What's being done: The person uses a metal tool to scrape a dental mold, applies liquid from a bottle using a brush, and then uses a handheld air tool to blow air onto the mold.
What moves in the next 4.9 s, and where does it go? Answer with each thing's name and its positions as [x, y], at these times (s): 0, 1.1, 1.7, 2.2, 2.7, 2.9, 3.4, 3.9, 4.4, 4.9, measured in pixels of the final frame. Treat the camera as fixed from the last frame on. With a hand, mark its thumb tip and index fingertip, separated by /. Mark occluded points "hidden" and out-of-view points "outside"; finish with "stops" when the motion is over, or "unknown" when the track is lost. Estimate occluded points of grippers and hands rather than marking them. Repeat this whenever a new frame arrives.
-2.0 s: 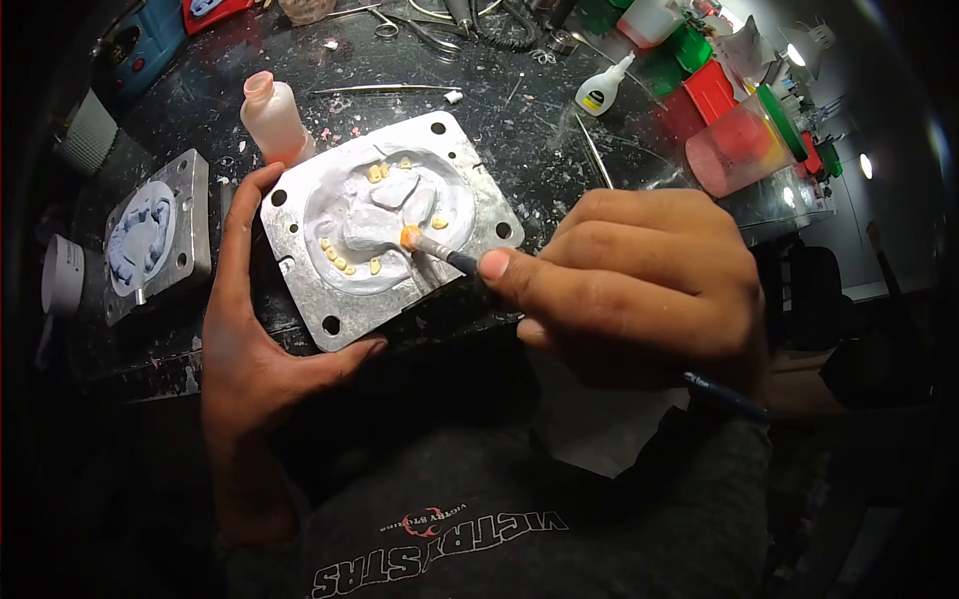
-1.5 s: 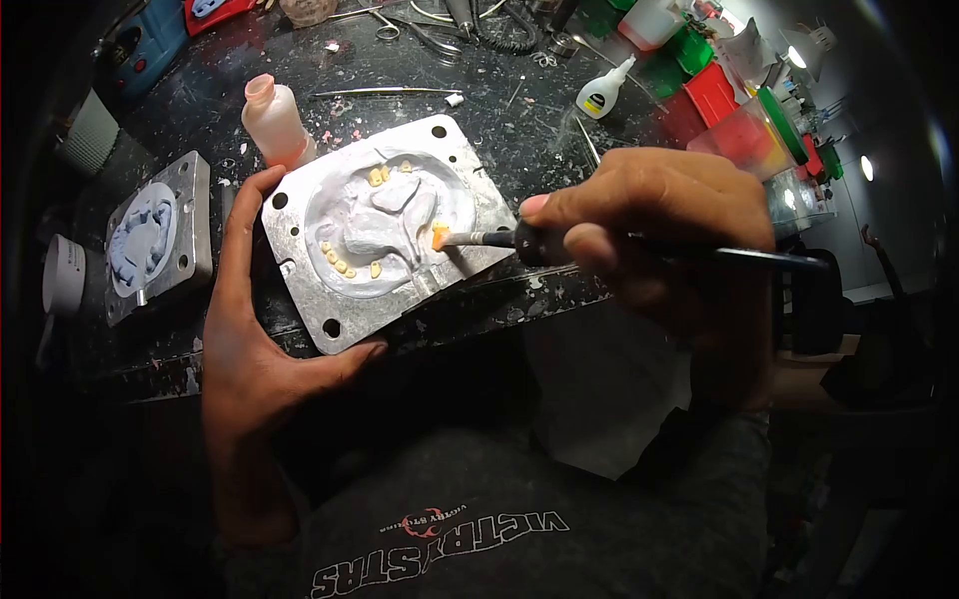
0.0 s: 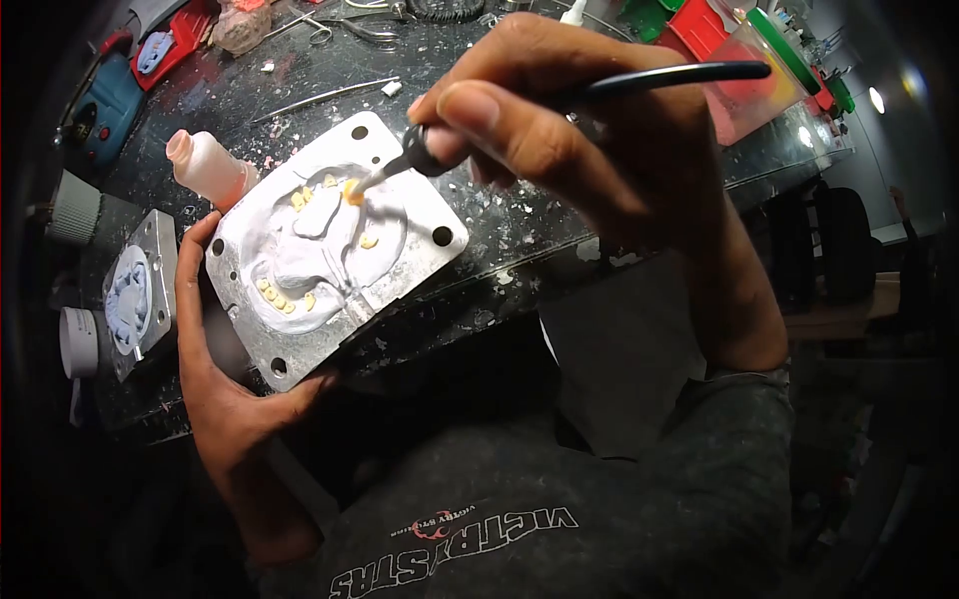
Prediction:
metal dental flask half with yellow teeth: [325, 247] [315, 252] [316, 255] [314, 254] [295, 261] [312, 253] [269, 290] [189, 338] [244, 309] [256, 294]
black-handled brush with orange bristles: [487, 123] [425, 136] [453, 149] [432, 195] [497, 29] [564, 76] [542, 130] [499, 247] [478, 269] [447, 194]
left hand: [325, 366]/[214, 207] [322, 369]/[210, 210] [319, 367]/[207, 214] [322, 369]/[208, 213] [247, 365]/[180, 216] [215, 320]/[167, 247] [338, 397]/[141, 201] [321, 440]/[94, 193] [277, 406]/[171, 131] [291, 396]/[196, 125]
right hand: [432, 130]/[450, 126] [369, 120]/[390, 122] [400, 131]/[414, 126] [389, 201]/[371, 153] outside [633, 66]/[568, 33] [595, 119]/[534, 83] [553, 253]/[501, 211] [482, 287]/[435, 236] [422, 227]/[408, 211]

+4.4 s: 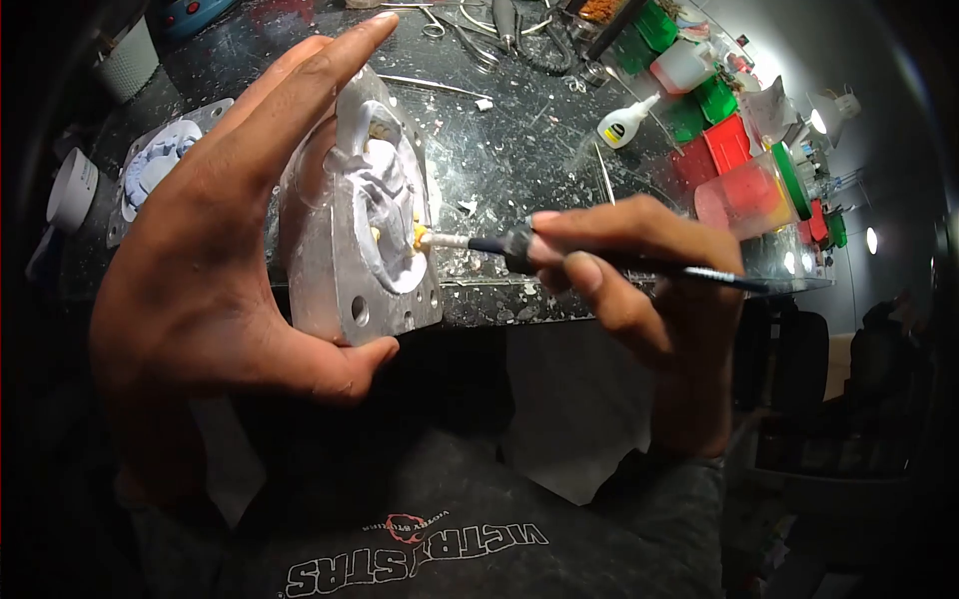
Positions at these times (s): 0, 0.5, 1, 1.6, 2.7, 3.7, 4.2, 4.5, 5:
metal dental flask half with yellow teeth: [369, 210] [377, 205] [392, 208] [355, 221] [365, 229] [352, 242] [356, 245] stops
black-handled brush with orange bristles: [569, 256] [570, 199] [565, 202] [584, 187] [579, 177] [483, 131] [500, 227] [480, 238] [546, 292]
left hand: [324, 321]/[396, 34] [341, 316]/[404, 45] [368, 333]/[401, 52] [296, 355]/[319, 91] [308, 369]/[318, 96] [340, 388]/[273, 142] [339, 385]/[268, 144] [338, 386]/[277, 150] [336, 396]/[281, 151]
right hand: [566, 269]/[549, 223] [547, 212]/[536, 199] [517, 220]/[532, 218] [588, 169]/[565, 188] [565, 178]/[547, 177] [478, 127]/[445, 126] [527, 248]/[467, 207] [474, 282]/[445, 215] [551, 285]/[513, 258]

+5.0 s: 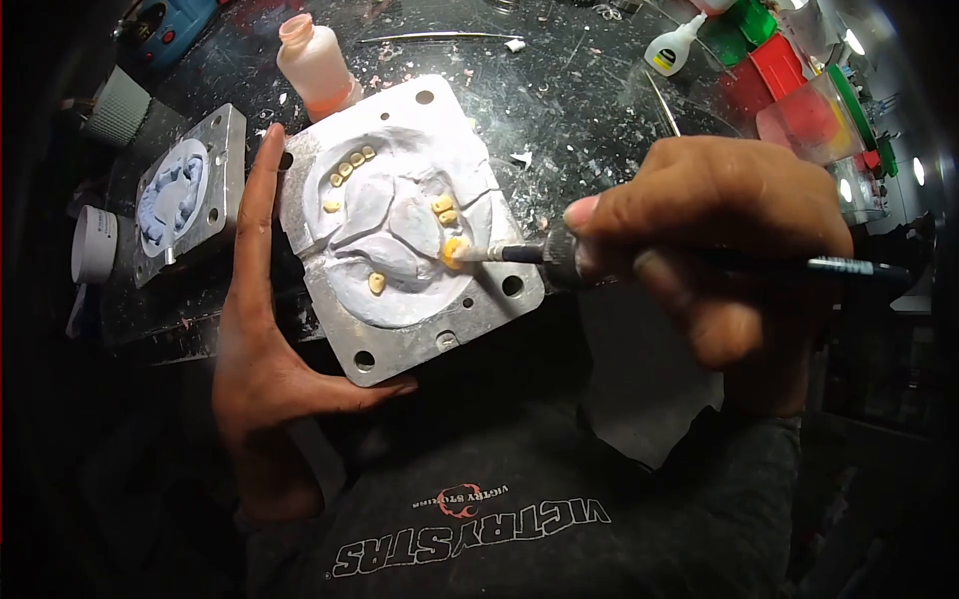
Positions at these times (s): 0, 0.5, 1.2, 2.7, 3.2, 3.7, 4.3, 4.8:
metal dental flask half with yellow teeth: [405, 229] [422, 223] [439, 233] [461, 255] [465, 255] [469, 263] [492, 259] [478, 269]
black-handled brush with orange bristles: [637, 259] [682, 172] [609, 312] [794, 218] [849, 267] [865, 257] [889, 203] [883, 280]
left hand: [402, 393]/[287, 142] [458, 387]/[266, 189] [444, 347]/[302, 181] [440, 344]/[400, 377] [414, 337]/[394, 422] [408, 345]/[381, 423] [421, 344]/[308, 304] [439, 353]/[429, 283]
right hand: [640, 249]/[592, 221] [783, 213]/[707, 90] [633, 323]/[633, 295] [816, 172]/[772, 213] [867, 240]/[818, 233] [884, 216]/[837, 223] [879, 217]/[859, 230] [854, 348]/[848, 304]

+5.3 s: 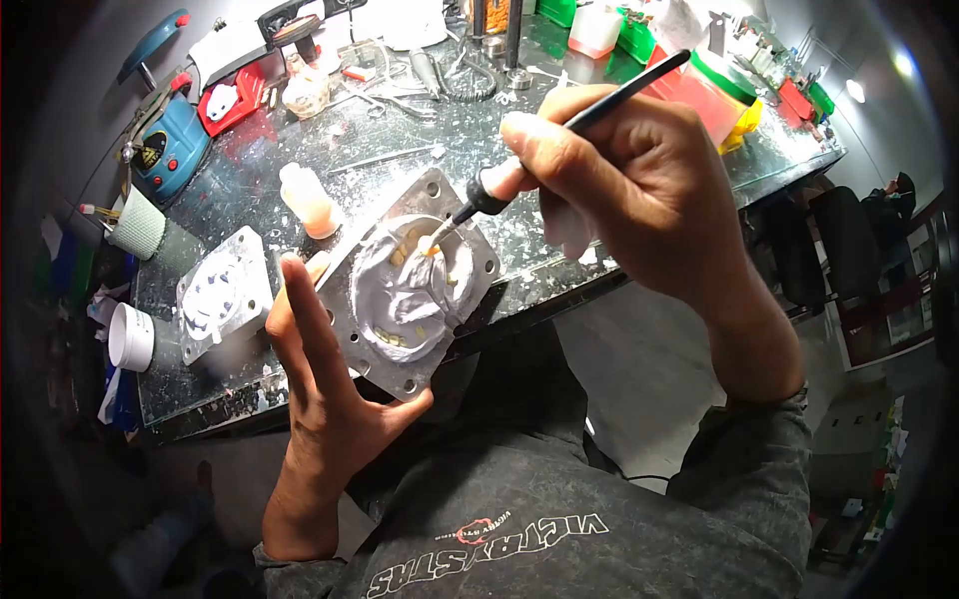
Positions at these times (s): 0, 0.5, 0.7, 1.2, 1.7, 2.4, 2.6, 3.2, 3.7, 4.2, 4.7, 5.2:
metal dental flask half with yellow teeth: [405, 286] [401, 284] [399, 284] [397, 282] [399, 281] [398, 283] [394, 284] [399, 286] [378, 286] [410, 275] [416, 276] [405, 288]
black-handled brush with orange bristles: [532, 154] [480, 145] [503, 161] [541, 167] [489, 162] [447, 152] [423, 154] [414, 137] [448, 179] [524, 235] [486, 244] [531, 249]
left hand: [412, 376]/[289, 255] [407, 385]/[284, 262] [408, 379]/[283, 256] [399, 373]/[286, 255] [404, 363]/[283, 234] [411, 363]/[291, 229] [411, 368]/[294, 236] [412, 371]/[312, 244] [462, 366]/[273, 263] [473, 407]/[318, 304] [373, 345]/[356, 194] [432, 352]/[332, 225]
right hand: [521, 135]/[521, 171] [453, 162]/[470, 174] [489, 152]/[477, 167] [530, 137]/[511, 170] [471, 143]/[478, 172] [415, 168]/[440, 159] [390, 178]/[420, 163] [371, 155]/[399, 154] [452, 129]/[447, 165] [571, 200]/[540, 201] [444, 237]/[457, 232] [481, 251]/[497, 251]

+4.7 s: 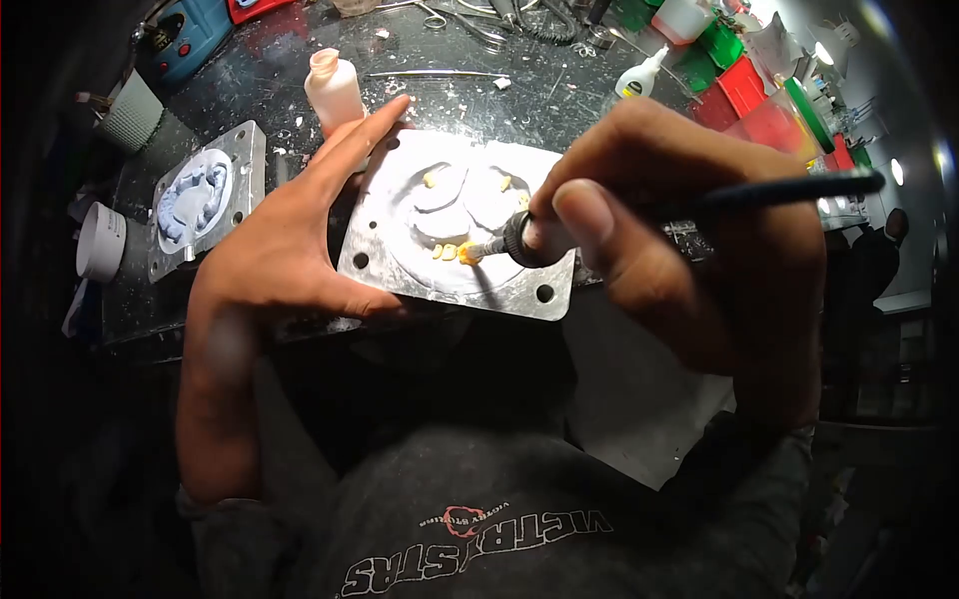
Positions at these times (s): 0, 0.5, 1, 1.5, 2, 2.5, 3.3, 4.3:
metal dental flask half with yellow teeth: [462, 222] [466, 241] [487, 259] [492, 268] [460, 248] [437, 227] [433, 227] [428, 229]
black-handled brush with orange bristles: [614, 219] [678, 247] [689, 226] [674, 230] [665, 196] [629, 215] [589, 155] [518, 150]
left hand: [385, 296]/[404, 103] [465, 323]/[390, 126] [497, 335]/[433, 165] [506, 344]/[447, 185] [437, 321]/[368, 154] [420, 312]/[320, 134] [432, 320]/[315, 139] [424, 318]/[312, 141]
right hand: [566, 191]/[568, 188] [618, 229]/[621, 231] [650, 187]/[644, 219] [654, 172]/[646, 206] [684, 135]/[646, 176] [666, 176]/[614, 184] [589, 117]/[563, 123] [477, 127]/[486, 119]

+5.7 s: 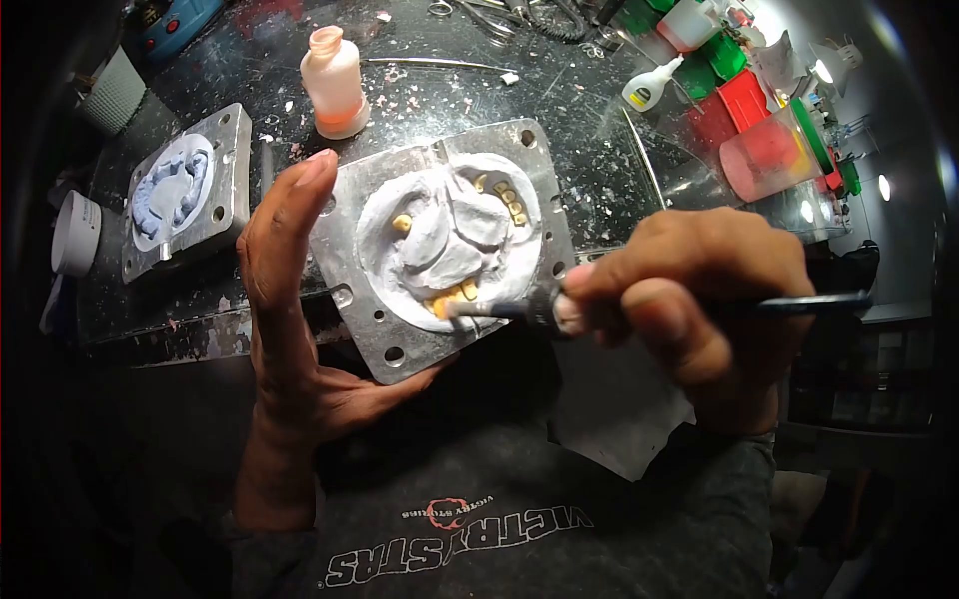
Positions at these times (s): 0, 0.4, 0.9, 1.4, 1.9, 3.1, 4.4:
metal dental flask half with yellow teeth: [445, 244] [444, 235] [434, 250] [247, 253] [269, 220] [282, 205] [297, 212]
black-handled brush with orange bristles: [622, 307] [690, 256] [712, 208] [603, 89] [521, 220] [507, 260] [535, 288]
left hand: [413, 281]/[242, 124] [430, 342]/[305, 137] [444, 373]/[276, 110] [142, 302]/[140, 82] [140, 115]/[231, 10] [177, 94]/[251, 3] [227, 104]/outside
right hand: [646, 303]/[598, 267] [730, 248]/[660, 216] [778, 190]/[711, 177] [698, 58]/[610, 41] [570, 232]/[533, 191] [555, 286]/[514, 259] [580, 316]/[537, 298]

